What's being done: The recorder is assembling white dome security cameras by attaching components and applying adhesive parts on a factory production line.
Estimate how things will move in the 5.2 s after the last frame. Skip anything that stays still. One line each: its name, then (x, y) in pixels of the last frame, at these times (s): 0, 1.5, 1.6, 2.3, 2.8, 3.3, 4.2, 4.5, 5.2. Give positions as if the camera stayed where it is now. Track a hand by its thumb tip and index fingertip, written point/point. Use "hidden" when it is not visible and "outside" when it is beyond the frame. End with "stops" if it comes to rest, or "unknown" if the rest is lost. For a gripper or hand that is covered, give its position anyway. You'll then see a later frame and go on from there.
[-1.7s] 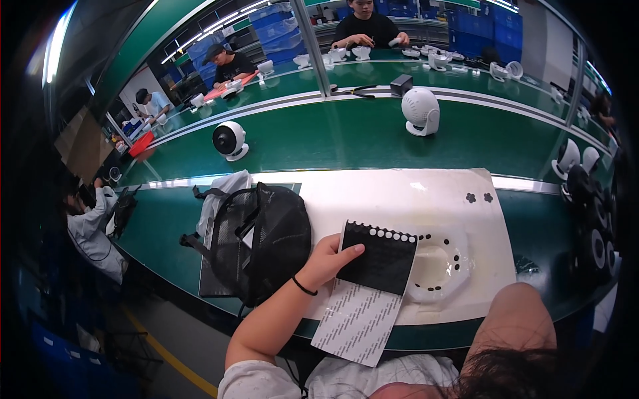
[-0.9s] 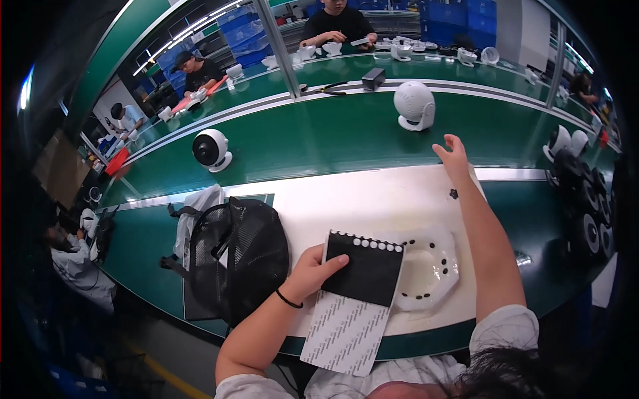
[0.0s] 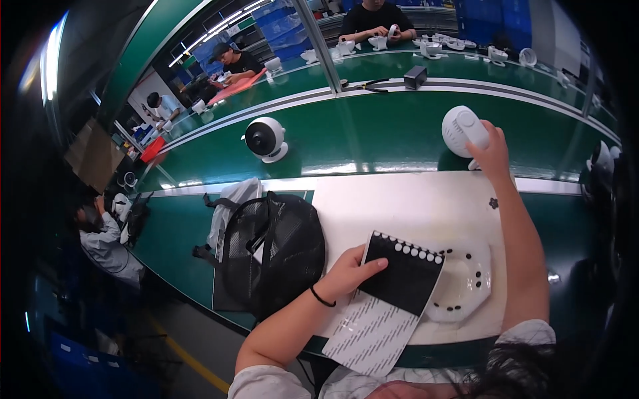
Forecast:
white dome camera with black face: (465, 134) (437, 303) stops
black adhesive pad sheet with white backing: (391, 296) (383, 336) (380, 340) (373, 343) (373, 342) (373, 344) (386, 332) stops
small black round pad: hidden hidden hidden hidden hidden hidden (470, 284) (490, 273) (482, 280)
small black round pad: hidden hidden hidden hidden hidden hidden (491, 259) (502, 247) (467, 264)
small black round pad: hidden hidden hidden hidden hidden hidden (513, 243) (518, 226) (487, 216)
left hand: (385, 262)/(391, 252) (393, 320)/(395, 318) (392, 320)/(393, 319) (390, 317)/(383, 321) (386, 314)/(378, 319) (387, 316)/(377, 320) (386, 315)/(386, 313) stops
right hand: (474, 143)/(483, 122) (413, 317)/(413, 314) (410, 324)/(410, 322) (390, 322)/(377, 328) (379, 333)/(353, 335) (382, 322)/(361, 327) (477, 284)/(506, 251) (498, 271)/(518, 227) (476, 265)/(490, 217)

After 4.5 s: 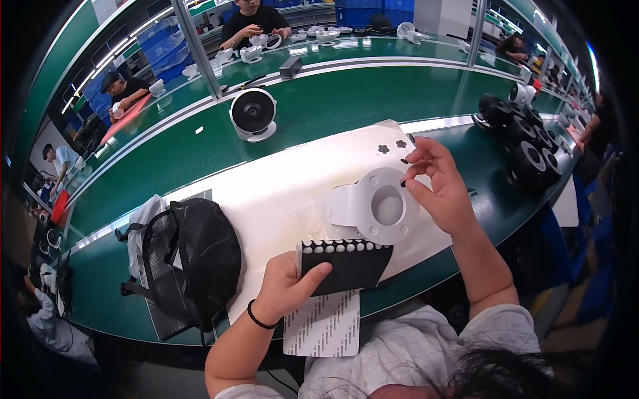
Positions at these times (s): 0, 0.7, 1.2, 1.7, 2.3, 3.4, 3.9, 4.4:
small black round pad: (404, 161) (378, 181) (372, 193) (372, 184) (367, 180) stops
small black round pad: (411, 139) (378, 135) (369, 148) (373, 142) hidden (367, 230) stops
left hand: (327, 266)/(329, 265) (326, 265)/(327, 269) (324, 265)/(324, 267) (325, 264)/(326, 266) (326, 264)/(327, 263) (317, 277)/(323, 269) (317, 278)/(300, 232) (308, 276)/(300, 275)
right hand: (411, 186)/(412, 141) (389, 185)/(382, 137) (385, 191)/(372, 152) (387, 183)/(374, 145) (381, 238)/(379, 233) (382, 278)/(383, 239) (375, 261)/(376, 242) (372, 270)/(379, 247)

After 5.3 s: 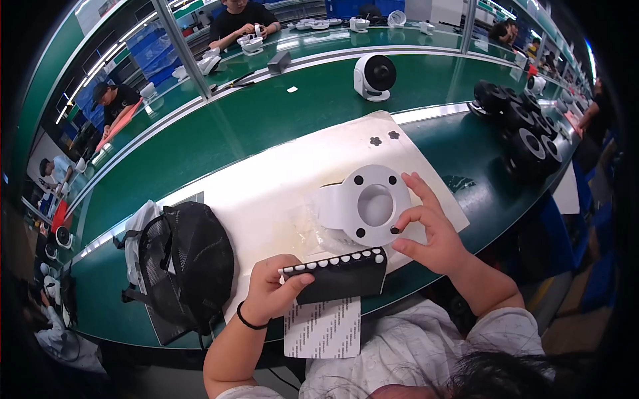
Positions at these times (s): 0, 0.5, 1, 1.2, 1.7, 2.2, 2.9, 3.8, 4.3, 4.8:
white dome camera with black face: (364, 205) (359, 207) (355, 168) (314, 116) (434, 62) stops
black adhesive pad sheet with white backing: (333, 291) (330, 289) (318, 285) (311, 274) (302, 267) (286, 262) stops
small black round pad: (392, 180) (386, 182) (383, 134) (327, 108) hidden hidden hidden hidden hidden hidden
small black round pad: (358, 180) (353, 183) (353, 145) (307, 113) hidden hidden hidden hidden hidden hidden
small black round pad: (360, 232) (354, 234) (376, 194) (320, 138) hidden hidden hidden hidden hidden hidden
small black round pad: (395, 230) (388, 232) (406, 180) (338, 136) hidden hidden hidden hidden hidden hidden
left hand: (312, 277)/(303, 278) (307, 273)/(300, 276) (296, 264)/(291, 265) (290, 253)/(287, 253) (280, 236)/(282, 230) (274, 244)/(262, 217) (251, 374)/(310, 367) outside/(291, 396) outside/(301, 377) outside/(239, 367)
right hand: (396, 244)/(401, 232) (398, 243)/(397, 228) (382, 142)/(375, 144) (335, 115)/(339, 116) (325, 133)/(327, 129) (329, 145)/(326, 137) (331, 138)/(329, 138) (336, 137)/(331, 136) (331, 141)/(327, 138) (331, 143)/(328, 141)

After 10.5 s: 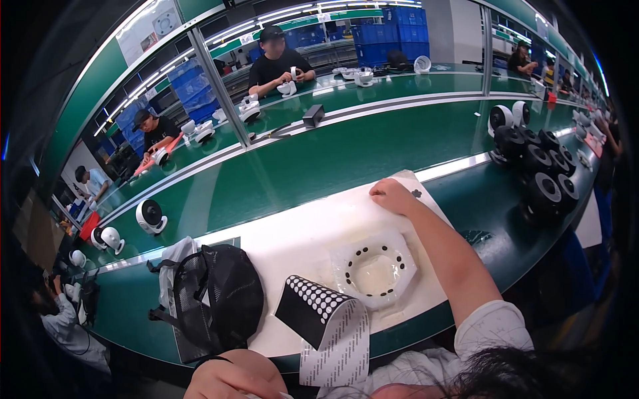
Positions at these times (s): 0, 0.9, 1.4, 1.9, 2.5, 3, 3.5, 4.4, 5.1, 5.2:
left hand: outside outside outside outside outside outside outside outside/(253, 398) outside/(260, 395) outside/(264, 394)

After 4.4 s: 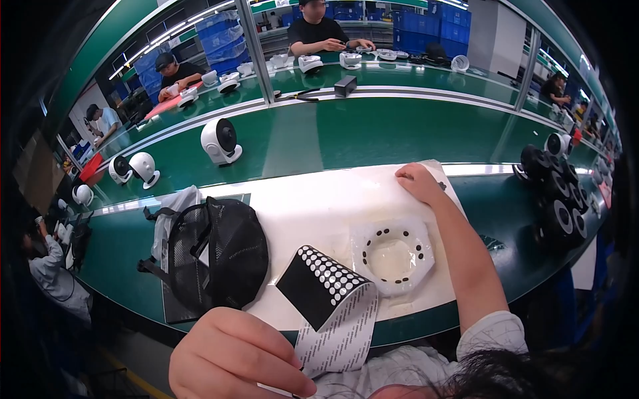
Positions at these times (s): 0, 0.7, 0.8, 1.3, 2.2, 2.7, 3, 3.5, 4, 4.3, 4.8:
left hand: (267, 393)/(265, 386) (275, 391)/(273, 383) (278, 389)/(276, 381) outside outside outside outside outside outside outside outside

